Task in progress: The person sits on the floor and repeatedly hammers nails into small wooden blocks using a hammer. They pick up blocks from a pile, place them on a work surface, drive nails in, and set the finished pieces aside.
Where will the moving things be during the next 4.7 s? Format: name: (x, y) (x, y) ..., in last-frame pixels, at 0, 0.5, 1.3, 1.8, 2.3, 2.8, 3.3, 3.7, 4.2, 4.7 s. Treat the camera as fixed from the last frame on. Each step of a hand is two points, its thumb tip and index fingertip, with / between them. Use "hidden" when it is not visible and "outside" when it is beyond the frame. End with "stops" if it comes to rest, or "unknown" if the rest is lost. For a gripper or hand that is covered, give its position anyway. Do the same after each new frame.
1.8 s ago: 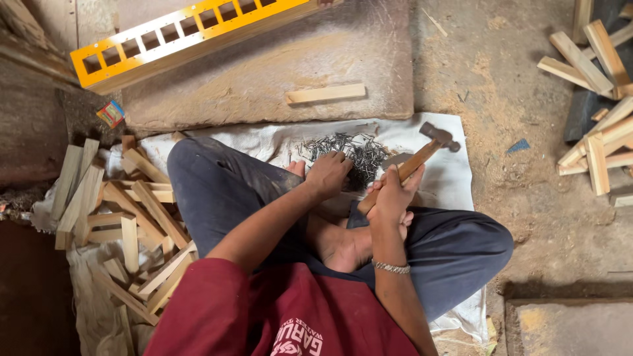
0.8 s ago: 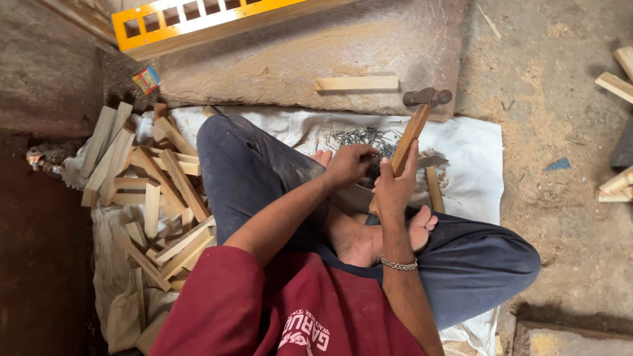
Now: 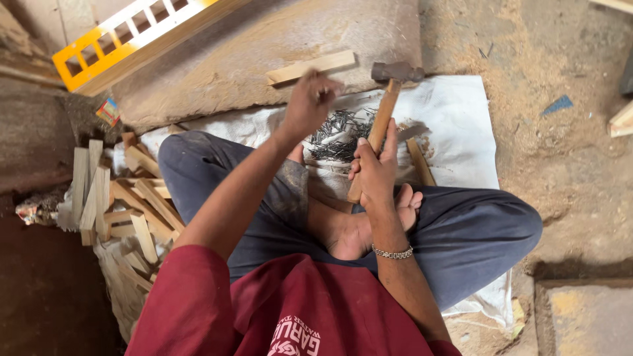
ball-peen hammer with wooden handle: (383, 117) (380, 115) (382, 75) (382, 52) (382, 69) (365, 84) (374, 86) (363, 125) stops
small pale wooden block: (312, 67) (312, 67) (312, 67) (312, 67) (312, 67) (312, 67) (312, 67) (337, 62) outside hidden
left hand: (334, 92)/(338, 89) (339, 52)/(342, 46) (349, 58)/(348, 32) (352, 58)/(337, 14) (342, 63)/(334, 13) (338, 48)/(324, 9) (325, 44)/(319, 8) (303, 75)/(306, 42) outside (261, 83)/(260, 76)
right hand: (361, 141)/(390, 118) (358, 140)/(388, 119) (364, 128)/(389, 94) (365, 111)/(391, 77) (366, 116)/(389, 82) (351, 131)/(370, 97) (358, 119)/(381, 84) (345, 138)/(372, 120) (342, 136)/(368, 118) (347, 143)/(351, 139)

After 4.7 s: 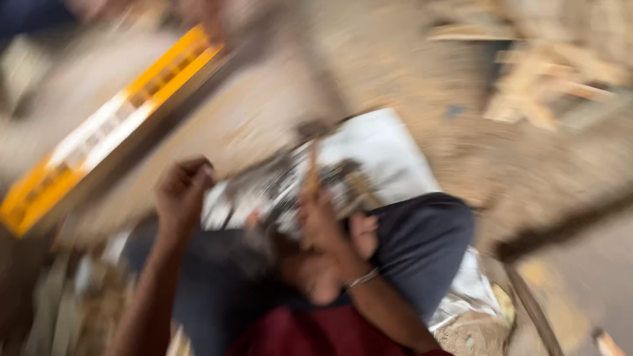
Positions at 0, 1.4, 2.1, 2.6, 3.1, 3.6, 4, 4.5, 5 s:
ball-peen hammer with wooden handle: (313, 178) (319, 170) (317, 170) (318, 170) (320, 167) (324, 167) (303, 143) (317, 164) (313, 163)
small streaked wooden block: hidden (209, 143) (252, 128) (246, 143) (231, 138) stops
left hand: (208, 170)/(206, 164) (216, 155)/(209, 137) (251, 141)/(246, 126) (254, 150)/(252, 147) (283, 183)/(285, 180) (303, 198)/(303, 195) (301, 196)/(304, 188) (270, 135)/(272, 133) (268, 121)/(270, 117)
right hand: (304, 196)/(307, 191) (310, 188)/(312, 180) (307, 190)/(309, 180) (308, 189)/(311, 180) (311, 186)/(313, 175) (313, 185)/(313, 176) (299, 174)/(312, 166) (306, 183)/(308, 176) (302, 187)/(301, 180)

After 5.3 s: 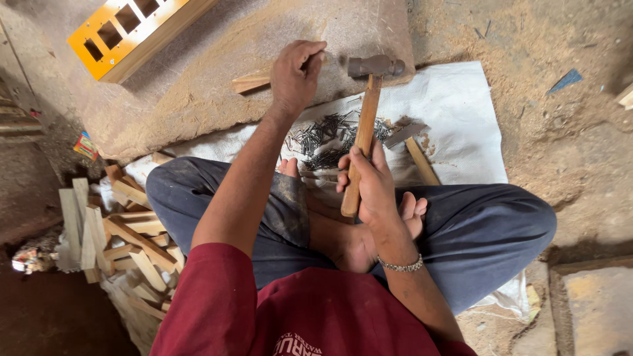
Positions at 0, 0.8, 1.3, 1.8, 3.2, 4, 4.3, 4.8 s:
ball-peen hammer with wooden handle: (367, 121) (359, 72) (362, 81) (371, 122) stops
small streaked wooden block: (272, 77) (272, 77) (272, 77) (262, 74) (294, 75) stops
left hand: (322, 53)/(325, 46) (333, 55)/(308, 12) (316, 59)/(299, 13) (320, 49)/(333, 15) (288, 84)/(287, 64) (339, 151)/(336, 145) (340, 145)/(336, 139) (322, 131)/(316, 134)
right hand: (354, 149)/(357, 137) (355, 135)/(374, 95) (359, 135)/(371, 97) (355, 145)/(383, 114) (354, 150)/(381, 120) stops

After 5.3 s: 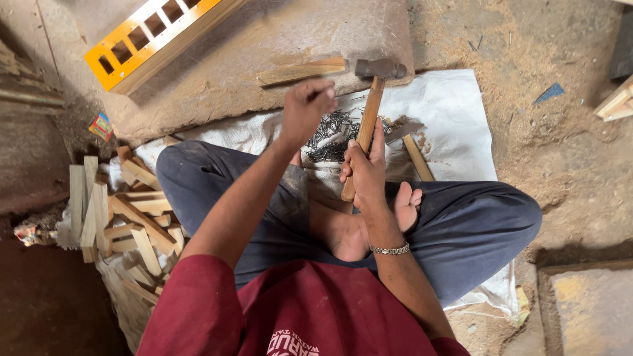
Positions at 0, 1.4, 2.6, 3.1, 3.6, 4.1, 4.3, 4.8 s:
ball-peen hammer with wooden handle: (369, 119) (367, 118) (367, 122) (366, 121) (366, 122) (368, 122) (369, 119) (363, 89)
left hand: (330, 92)/(332, 86) (348, 34)/(349, 27) (327, 137)/(326, 134) (331, 82)/(335, 70) (332, 60)/(336, 57) (337, 63)/(340, 60) (341, 64)/(346, 59) (344, 67)/(335, 29)
right hand: (352, 144)/(378, 119) (349, 146)/(376, 123) (349, 145)/(376, 122) (348, 145)/(374, 121) (347, 148)/(374, 125) (349, 149)/(377, 126) (350, 149)/(377, 122) (355, 138)/(375, 102)

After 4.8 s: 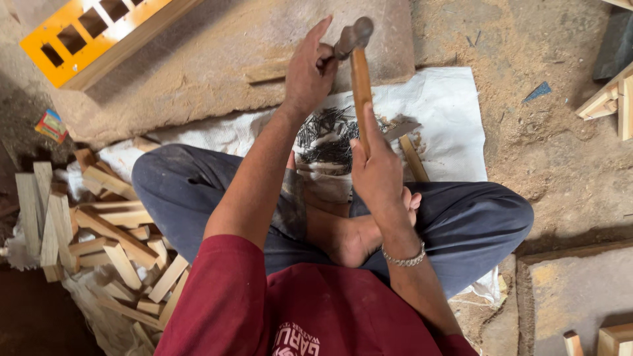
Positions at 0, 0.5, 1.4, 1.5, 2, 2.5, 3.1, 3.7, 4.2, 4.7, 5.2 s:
ball-peen hammer with wooden handle: (362, 89) (367, 90) (375, 119) (374, 124) (360, 125) (360, 129) (370, 125) (379, 114) stops
small streaked wooden block: (287, 69) (287, 69) (287, 69) (287, 69) (301, 79) hidden hidden hidden hidden hidden hidden
small pale wooden block: hidden hidden hidden hidden hidden hidden hidden (99, 229) (133, 132) (114, 130) (247, 57)
left hand: (334, 59)/(328, 17) (339, 58)/(327, 12) (322, 54)/(320, 10) (311, 50)/(312, 12) (288, 74)/(288, 62) (554, 69)/(542, 42) (108, 212)/(97, 205) (141, 223)/(107, 225) (124, 180)/(109, 152) (137, 138)/(118, 133) (239, 71)/(227, 48)
right hand: (353, 141)/(373, 103) (358, 144)/(376, 106) (353, 154)/(381, 121) (356, 151)/(382, 120) (344, 150)/(366, 124) (343, 152)/(362, 122) (356, 154)/(384, 129) (365, 139)/(394, 114) (358, 140)/(383, 113) stops

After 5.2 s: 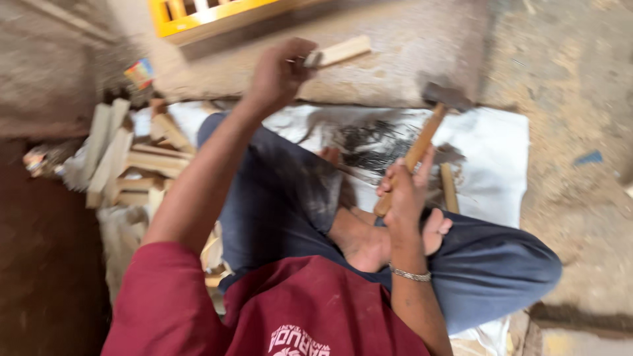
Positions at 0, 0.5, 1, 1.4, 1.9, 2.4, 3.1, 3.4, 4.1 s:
ball-peen hammer with wooden handle: (423, 141) (420, 146) (422, 145) (417, 122) (413, 135) (406, 144) (428, 108) (418, 106) (462, 91)
small pale wooden block: (334, 53) (355, 68) stops
left hand: (314, 69)/(311, 47) (367, 158)/(371, 148) (377, 164)/(379, 162) (377, 146)/(380, 139) (371, 96)/(371, 96) (379, 65)/(383, 63) (388, 75)/(390, 40) (393, 76)/(391, 33) (382, 71)/(381, 29)
right hand: (399, 162)/(432, 146) (399, 164)/(429, 147) (401, 162)/(433, 145) (389, 143)/(428, 116) (389, 159)/(422, 138) (386, 165)/(415, 147) (398, 154)/(431, 126) (394, 150)/(424, 123) (422, 143)/(462, 120)

